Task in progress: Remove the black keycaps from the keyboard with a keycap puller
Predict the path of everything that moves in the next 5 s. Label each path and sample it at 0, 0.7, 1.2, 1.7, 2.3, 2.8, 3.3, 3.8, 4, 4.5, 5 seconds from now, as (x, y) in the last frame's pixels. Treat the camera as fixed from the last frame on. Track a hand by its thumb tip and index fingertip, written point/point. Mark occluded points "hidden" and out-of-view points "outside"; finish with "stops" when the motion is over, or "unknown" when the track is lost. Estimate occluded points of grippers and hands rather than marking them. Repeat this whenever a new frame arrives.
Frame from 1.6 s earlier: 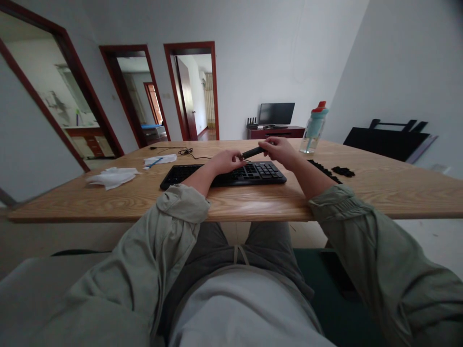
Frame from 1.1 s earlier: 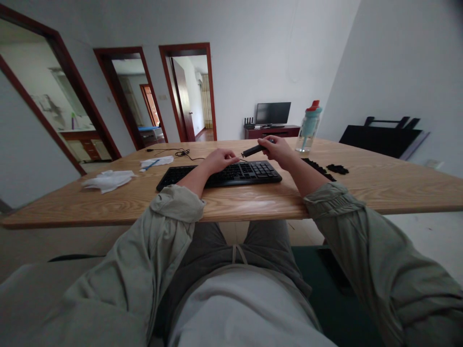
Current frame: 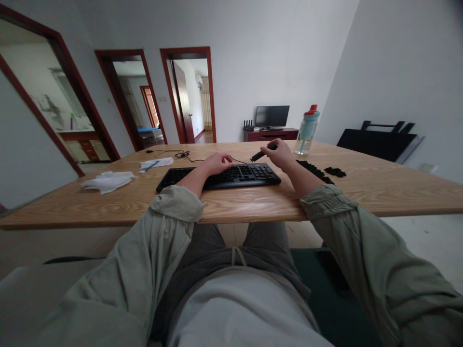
right hand: (261, 148)/(268, 146) (258, 150)/(262, 145) (258, 150)/(264, 147) (257, 152)/(260, 146) (249, 158)/(250, 155) (258, 154)/(258, 148) (260, 149)/(264, 140) (253, 151)/(256, 159) (252, 154)/(255, 158) (250, 154)/(252, 152) (251, 159)/(253, 160)

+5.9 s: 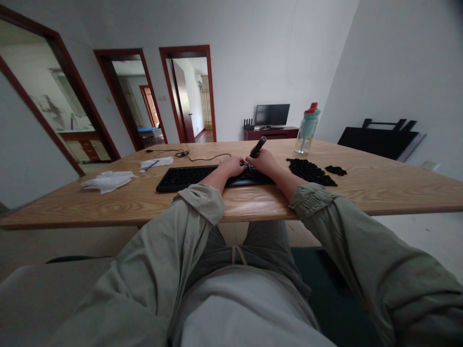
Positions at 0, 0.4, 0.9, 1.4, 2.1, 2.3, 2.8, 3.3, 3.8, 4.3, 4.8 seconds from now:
black-handled keycap puller: (257, 148) (257, 150) (268, 146) (275, 142) (272, 143) (271, 144) (271, 144) (271, 143) (262, 147) (256, 147) (254, 145)
left hand: (246, 168)/(244, 164) (247, 168)/(245, 166) (246, 168)/(244, 165) (251, 165)/(248, 163) (250, 164)/(246, 164) (248, 164)/(246, 163) (243, 162)/(245, 163) (246, 163)/(245, 163) (228, 167)/(226, 164) (228, 171)/(228, 168) (230, 168)/(231, 168)
right hand: (247, 159)/(250, 160) (245, 160)/(249, 161) (257, 153)/(256, 159) (264, 144)/(261, 151) (260, 147)/(259, 154) (260, 148)/(259, 154) (260, 148)/(258, 154) (259, 148)/(258, 154) (249, 153)/(251, 160) (245, 152)/(249, 160) (243, 150)/(247, 158)

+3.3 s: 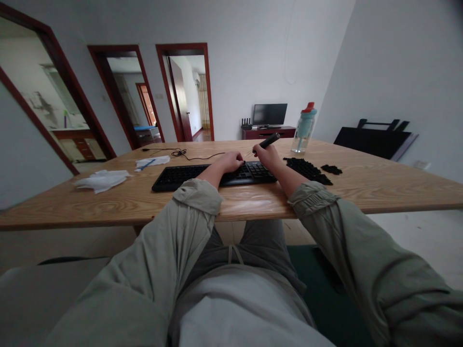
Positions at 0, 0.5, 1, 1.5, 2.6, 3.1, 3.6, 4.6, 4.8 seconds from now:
black-handled keycap puller: (267, 143) (259, 146) (253, 146) (251, 144) (245, 143) (248, 146) (250, 147) (245, 144) (242, 145)
left hand: (242, 162)/(241, 162) (224, 166)/(223, 163) (225, 170)/(225, 167) (226, 167)/(227, 167) (228, 167)/(227, 166) (227, 167)/(227, 167) (228, 167)/(227, 167) (232, 167)/(232, 161) (234, 168)/(236, 165)
right hand: (256, 147)/(254, 153) (245, 152)/(247, 159) (241, 151)/(245, 159) (240, 149)/(243, 157) (236, 148)/(241, 155) (238, 154)/(244, 159) (241, 157)/(246, 161) (239, 153)/(239, 151) (238, 155)/(236, 151)

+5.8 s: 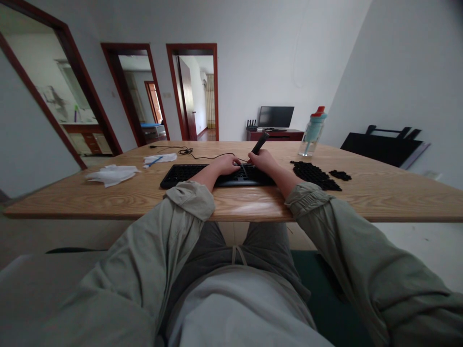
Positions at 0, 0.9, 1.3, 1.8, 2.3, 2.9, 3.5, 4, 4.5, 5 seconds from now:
black-handled keycap puller: (258, 147) (255, 147) (270, 138) (267, 140) (265, 140) (265, 140) (253, 137) (243, 141) (218, 136) (223, 146)
right hand: (250, 155)/(249, 159) (249, 156)/(248, 163) (259, 146)/(256, 153) (258, 147)/(257, 152) (258, 148)/(256, 152) (257, 148)/(256, 152) (246, 149)/(246, 149) (240, 150)/(235, 155) (242, 168)/(237, 167) (241, 172)/(237, 171)

